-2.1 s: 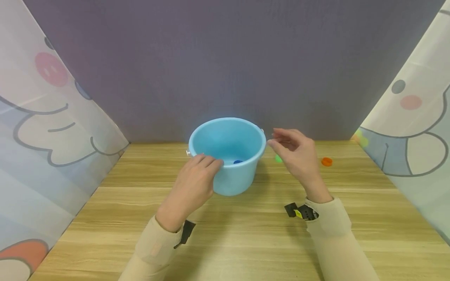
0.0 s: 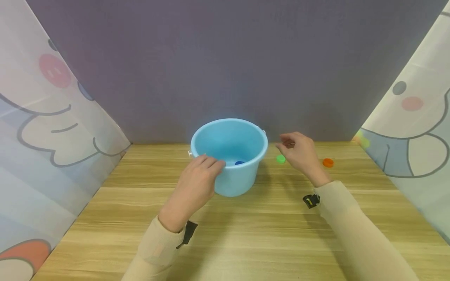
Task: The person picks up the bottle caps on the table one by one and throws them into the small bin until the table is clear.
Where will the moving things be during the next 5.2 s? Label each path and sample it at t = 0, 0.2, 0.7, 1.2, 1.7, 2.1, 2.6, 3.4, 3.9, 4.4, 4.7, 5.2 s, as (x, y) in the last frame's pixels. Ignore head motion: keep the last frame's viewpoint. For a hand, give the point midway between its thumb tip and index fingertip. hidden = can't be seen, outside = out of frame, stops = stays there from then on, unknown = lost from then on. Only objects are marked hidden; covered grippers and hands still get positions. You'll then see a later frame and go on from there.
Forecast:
right hand: (281, 142) (282, 141) (282, 143) (281, 147) (281, 152) (284, 160) (284, 162) (285, 163) (282, 158) (281, 155) (280, 153) (277, 153)

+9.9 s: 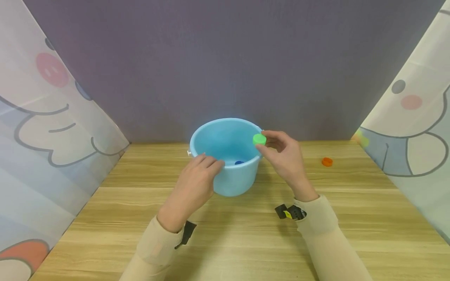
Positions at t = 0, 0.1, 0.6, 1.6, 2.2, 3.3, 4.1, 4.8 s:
green bottle cap: (259, 140) (259, 140) (259, 140) (230, 163) stops
right hand: (260, 140) (260, 140) (260, 140) (260, 141) (260, 141) (271, 139) (283, 142) (292, 145)

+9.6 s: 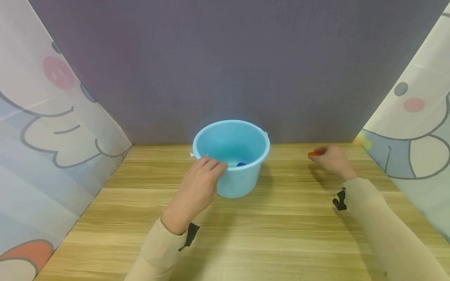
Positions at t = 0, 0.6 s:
orange bottle cap: (314, 154) (301, 150)
right hand: (316, 155) (302, 150)

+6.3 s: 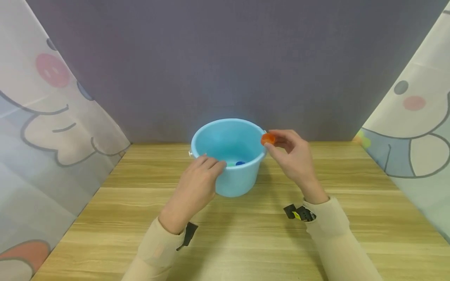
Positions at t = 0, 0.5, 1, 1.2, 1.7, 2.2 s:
orange bottle cap: (269, 140) (262, 142) stops

